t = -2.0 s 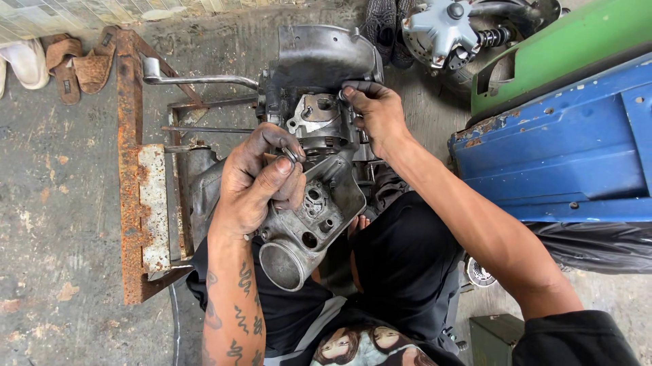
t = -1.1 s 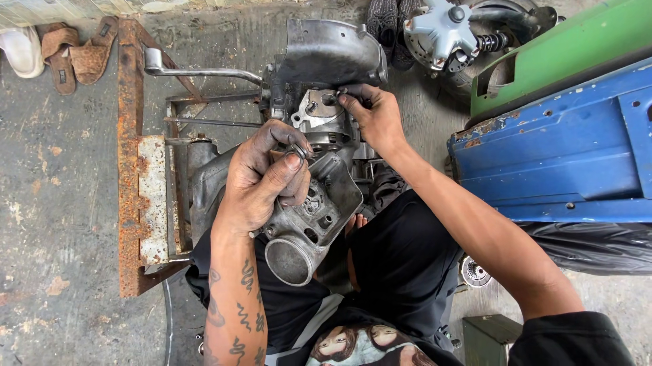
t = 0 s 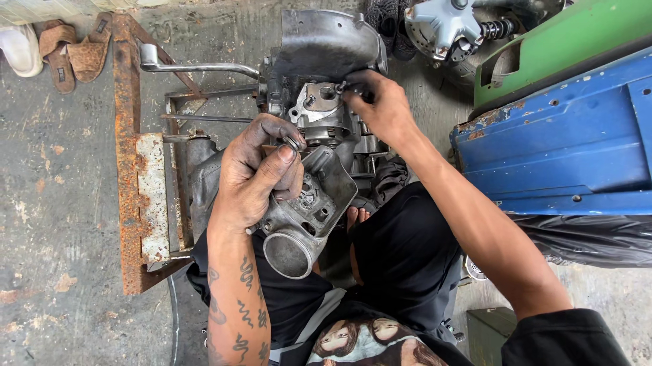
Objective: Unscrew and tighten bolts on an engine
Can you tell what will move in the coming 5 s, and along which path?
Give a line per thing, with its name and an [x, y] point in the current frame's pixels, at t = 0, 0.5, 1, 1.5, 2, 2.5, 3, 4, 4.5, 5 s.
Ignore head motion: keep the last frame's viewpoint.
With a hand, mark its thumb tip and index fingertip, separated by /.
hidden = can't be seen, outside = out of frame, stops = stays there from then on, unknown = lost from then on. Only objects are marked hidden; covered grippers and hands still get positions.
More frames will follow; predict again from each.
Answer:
grey cast metal carburetor box: [309, 206] [307, 202] [311, 194] [305, 193] [305, 192] [308, 193] [306, 201] [327, 91] [318, 89] [317, 90]
handful of small metal bolts and washers: [291, 143] [298, 122] [296, 119] hidden hidden hidden hidden hidden hidden hidden
small metal washer: hidden [299, 117] [312, 93] [308, 95] [306, 96] [308, 101] [324, 101] hidden hidden hidden
left hand: [290, 149]/[301, 141] [298, 127]/[303, 125] [307, 120]/[307, 115] [294, 118]/[294, 122] [292, 119]/[293, 122] [297, 119]/[298, 124] [254, 156]/[259, 148] [276, 78]/[276, 75] [261, 72]/[257, 87] [263, 76]/[261, 90]
right hand: [344, 98]/[342, 83] [312, 114]/[304, 109] [322, 104]/[321, 101] [310, 94]/[312, 95] [316, 105]/[306, 86] [307, 112]/[303, 94] [362, 128]/[360, 143] [381, 75]/[384, 79] [372, 62]/[371, 78] [371, 58]/[368, 76]

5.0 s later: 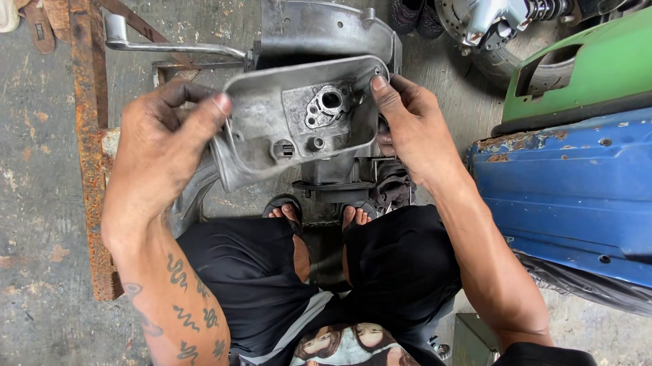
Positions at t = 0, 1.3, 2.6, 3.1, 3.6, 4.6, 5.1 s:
grey cast metal carburetor box: [301, 117] [297, 99] [291, 105] [286, 139] [291, 129] [297, 112] [299, 114]
left hand: [227, 100]/[227, 115] [202, 56]/[203, 70] [215, 69]/[214, 84] [212, 115]/[193, 83] [221, 80]/[159, 37] [224, 73]/[224, 82] [226, 71]/[217, 85]
right hand: [376, 77]/[370, 97] [377, 87]/[377, 99] [369, 99]/[360, 102] [374, 125]/[364, 125] [372, 141]/[368, 125] [366, 100]/[367, 127] [362, 98]/[372, 122]

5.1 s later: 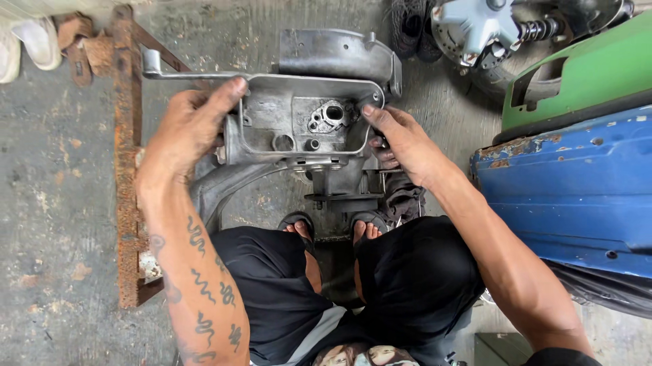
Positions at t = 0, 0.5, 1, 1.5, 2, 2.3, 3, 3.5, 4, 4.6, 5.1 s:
grey cast metal carburetor box: [309, 117] [303, 115] [299, 146] [269, 189] [317, 267] [344, 272] [322, 270] [309, 231] [316, 228] [318, 226] [322, 225]
left hand: [248, 79]/[239, 95] [236, 74]/[227, 118] [214, 127]/[211, 133] [171, 179]/[176, 174] [223, 253]/[222, 244] [272, 285]/[269, 255] [297, 259]/[287, 274] [284, 218]/[273, 220] [279, 216]/[275, 213] [290, 228]/[282, 216] [282, 227]/[290, 221]
right hand: [364, 102]/[374, 124] [373, 98]/[377, 126] [382, 122]/[375, 117] [381, 147]/[361, 124] [440, 221]/[397, 195] [434, 259]/[410, 250] [359, 251]/[359, 256] [339, 223]/[340, 224] [343, 214]/[345, 220] [340, 217]/[340, 220] [335, 228]/[341, 227]

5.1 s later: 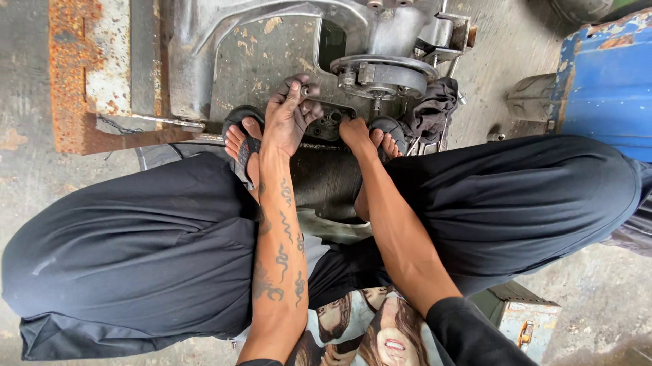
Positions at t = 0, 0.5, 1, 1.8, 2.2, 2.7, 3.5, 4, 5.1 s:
grey cast metal carburetor box: [328, 122] [342, 119] hidden hidden hidden hidden hidden hidden hidden
handful of small metal bolts and washers: [305, 91] [336, 51] [405, 54] [358, 66] [342, 70] [337, 70] [343, 74] [345, 65] [335, 74]
left hand: [295, 83]/[307, 78] [337, 55]/[340, 7] [419, 65]/[422, 45] [326, 23]/[359, 53] [339, 28]/[356, 64] [339, 34]/[349, 66] [343, 44]/[352, 68] [332, 44]/[348, 57] [317, 45]/[330, 55]
right hand: [343, 128]/[348, 130] [375, 94]/[372, 64] [458, 70]/[447, 56] [349, 75]/[345, 57] outside outside outside outside outside

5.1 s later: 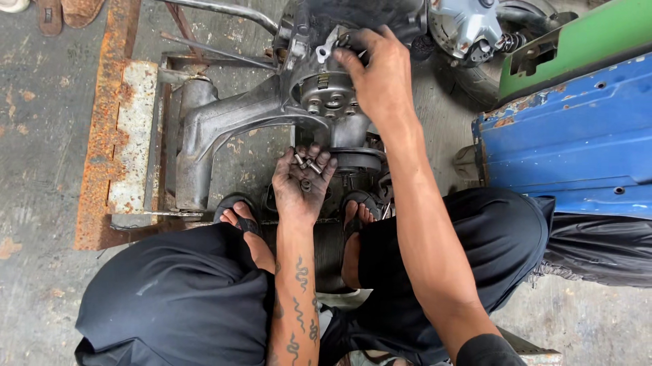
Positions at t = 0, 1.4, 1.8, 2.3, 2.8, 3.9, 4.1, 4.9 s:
grey cast metal carburetor box: hidden hidden hidden [304, 202] [308, 200] [398, 4] outside outside
handful of small metal bolts and washers: [308, 168] [306, 166] [300, 158] [269, 183] hidden hidden hidden outside
left hand: [292, 149]/[302, 155] [290, 148]/[302, 151] [286, 151]/[303, 143] [245, 154]/[261, 174] [251, 166]/[270, 173] outside outside outside
right hand: [338, 53]/[345, 37] [345, 78]/[342, 70] [298, 193]/[296, 172] [319, 206]/[329, 215] [321, 200]/[324, 211] [447, 33]/[440, 70] [423, 39]/[418, 77] [410, 28]/[445, 51]

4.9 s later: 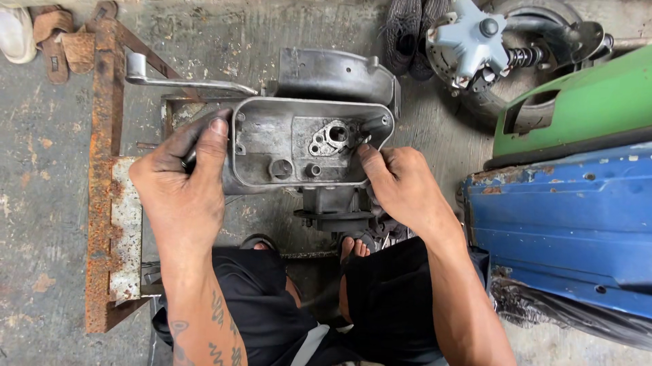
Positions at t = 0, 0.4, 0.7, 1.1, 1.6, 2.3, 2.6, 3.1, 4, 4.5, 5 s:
grey cast metal carburetor box: [306, 142] [288, 149] [280, 151] [286, 154] [277, 189] [265, 240] [295, 266] outside [267, 349] stops
handful of small metal bolts and washers: [191, 160] [190, 159] [188, 155] [192, 144] [193, 145] [200, 142] [200, 142] [215, 152] [255, 179] [259, 175] [256, 167]
left hand: [217, 125]/[226, 113] [215, 126]/[224, 112] [214, 123]/[217, 110] [215, 117]/[226, 119] [204, 122]/[222, 125] [219, 119]/[215, 115] [219, 119]/[215, 122] [76, 224]/[161, 192] [196, 134]/[250, 121] [201, 132]/[268, 126] [204, 129]/[267, 135]
right hand: [364, 148]/[398, 178] [361, 146]/[398, 170] [357, 143]/[391, 175] [347, 148]/[375, 187] [361, 135]/[357, 174] [371, 122]/[388, 159] [375, 125]/[398, 159] [373, 130]/[393, 174] [340, 150]/[345, 141] [290, 204]/[284, 175] [277, 206]/[268, 187]

